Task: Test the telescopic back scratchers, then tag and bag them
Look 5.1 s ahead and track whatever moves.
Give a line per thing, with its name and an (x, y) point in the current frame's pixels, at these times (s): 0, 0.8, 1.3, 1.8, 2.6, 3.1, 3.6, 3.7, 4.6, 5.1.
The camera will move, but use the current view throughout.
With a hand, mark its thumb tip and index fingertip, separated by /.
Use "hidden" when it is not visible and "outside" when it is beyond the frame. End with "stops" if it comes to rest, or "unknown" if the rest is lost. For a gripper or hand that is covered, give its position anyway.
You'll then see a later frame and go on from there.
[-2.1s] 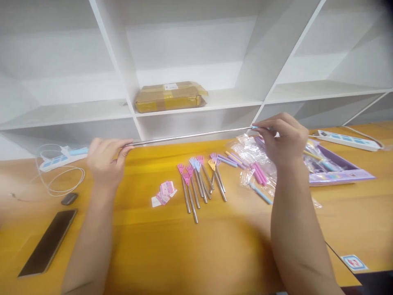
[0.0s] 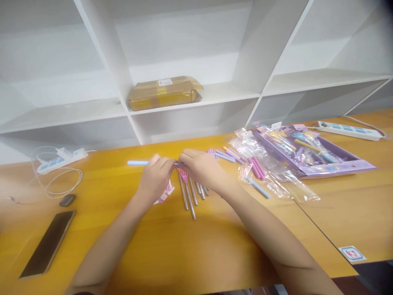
blue telescopic back scratcher: (169, 164) (174, 160) (190, 171) (163, 183) (169, 183) (174, 183) (190, 198) (191, 198) (186, 206) (191, 199)
clear plastic bag: (252, 178) (252, 178) (252, 178) (234, 178) (209, 178) (184, 219) (182, 212) (182, 213) (146, 183) (147, 182)
left hand: (173, 165)/(176, 167) (170, 164)/(172, 162) (186, 189)/(183, 193) (173, 205)/(167, 204) (173, 205)/(168, 184) (177, 211)/(183, 208) (183, 232)/(177, 237) (183, 232)/(177, 237) (154, 191)/(154, 192) (163, 192)/(162, 192)
right hand: (180, 163)/(183, 167) (188, 159)/(190, 161) (221, 149)/(222, 147) unknown

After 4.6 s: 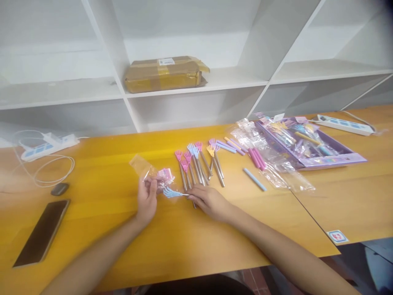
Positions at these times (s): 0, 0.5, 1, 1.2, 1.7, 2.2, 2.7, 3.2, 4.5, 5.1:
blue telescopic back scratcher: (187, 195) (192, 189) (193, 189) (192, 189) (191, 189) (187, 194) (184, 196) (172, 185) (174, 181) (176, 179)
clear plastic bag: (146, 172) (148, 171) (148, 172) (147, 173) (146, 174) (156, 180) (158, 177) (148, 166) (166, 168) (170, 162)
left hand: (155, 180)/(154, 181) (164, 181)/(162, 182) (169, 185)/(170, 184) (169, 186)/(171, 185) (178, 194)/(177, 190) (180, 197)/(181, 194) (179, 195)/(181, 195) (158, 178)/(159, 183) (183, 210)/(180, 215) (179, 204)/(184, 207)
right hand: (190, 196)/(186, 199) (195, 190)/(194, 196) (195, 189)/(192, 192) (195, 189)/(190, 190) (194, 190)/(192, 195) (189, 195)/(186, 197) (183, 200)/(184, 192) (193, 204)/(187, 194) (188, 214)/(184, 205) (189, 210)/(185, 208)

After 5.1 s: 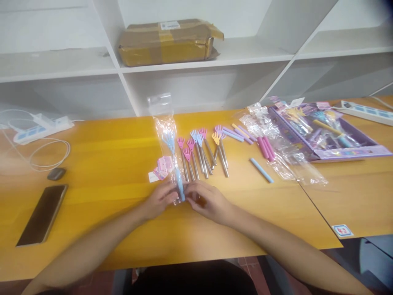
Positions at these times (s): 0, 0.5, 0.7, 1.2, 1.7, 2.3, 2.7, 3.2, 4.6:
blue telescopic back scratcher: (176, 168) (181, 169) (182, 169) (183, 172) (184, 173) (187, 166) (181, 162) (172, 161) (177, 172)
clear plastic bag: (170, 149) (180, 155) (181, 150) (185, 153) (187, 154) (189, 154) (180, 154) (170, 159) (173, 163)

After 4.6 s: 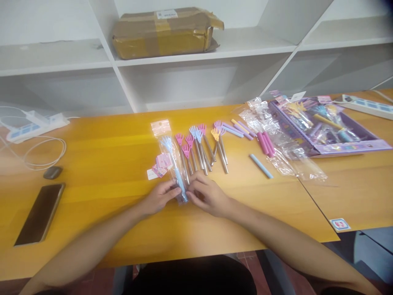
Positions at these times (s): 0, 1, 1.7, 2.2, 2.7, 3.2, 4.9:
blue telescopic back scratcher: (176, 170) (178, 169) (175, 167) (179, 168) (177, 168) (176, 169) (172, 181)
clear plastic bag: (171, 161) (176, 163) (171, 157) (176, 156) (172, 157) (171, 157) (165, 172)
left hand: (181, 189)/(186, 191) (185, 195)/(185, 191) (185, 193)/(188, 191) (185, 192)/(188, 194) (185, 191)/(188, 192) (185, 192)/(187, 193) (167, 179)/(171, 178)
right hand: (189, 193)/(192, 196) (186, 193)/(192, 195) (186, 190)/(195, 191) (185, 194)/(192, 198) (187, 191)/(191, 198) (187, 189)/(190, 198) (195, 201)/(197, 205)

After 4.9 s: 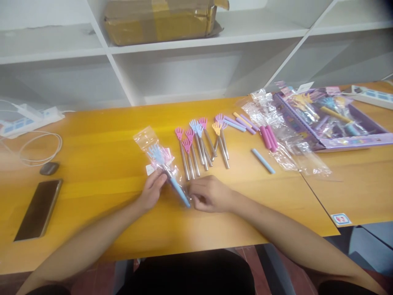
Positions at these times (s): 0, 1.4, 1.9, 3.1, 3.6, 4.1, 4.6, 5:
blue telescopic back scratcher: (171, 177) (157, 186) (158, 186) (169, 215) (170, 223) (173, 226) (174, 227) (177, 231)
clear plastic bag: (164, 167) (154, 178) (156, 177) (171, 212) (171, 217) (174, 219) (176, 220) (178, 225)
pink paper tag: hidden (166, 147) (166, 150) (184, 178) (181, 186) (184, 183) (186, 182) (189, 187)
left hand: (165, 175)/(170, 174) (154, 171)/(155, 174) (155, 170)/(157, 174) (173, 172)/(177, 173) (173, 172)/(175, 181) (178, 181)/(184, 181) (178, 182)/(182, 186) (179, 187)/(183, 191)
right hand: (195, 196)/(197, 201) (169, 144)/(171, 143) (166, 148)/(170, 148) (188, 182)/(188, 185) (188, 184)/(183, 184) (189, 182)/(185, 183) (187, 184)/(185, 182) (185, 187)/(188, 188)

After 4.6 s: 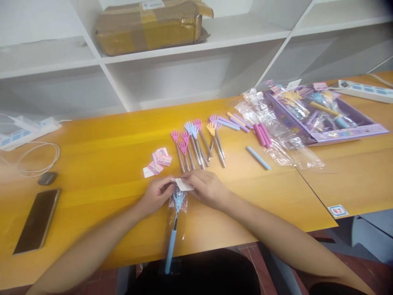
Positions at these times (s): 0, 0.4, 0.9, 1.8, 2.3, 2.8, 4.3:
pink paper tag: (184, 184) (186, 189) (187, 188) (202, 155) (187, 164) (183, 169) (181, 175)
left hand: (176, 184)/(180, 189) (177, 190)/(181, 193) (178, 191)/(181, 194) (177, 188)/(183, 173) (168, 180)/(178, 168) (165, 178)/(177, 168) (166, 180)/(180, 165)
right hand: (184, 186)/(182, 184) (183, 189)/(186, 190) (183, 188)/(189, 186) (204, 159)/(195, 169) (191, 170)/(187, 161) (192, 172)/(183, 157) (190, 176)/(183, 173)

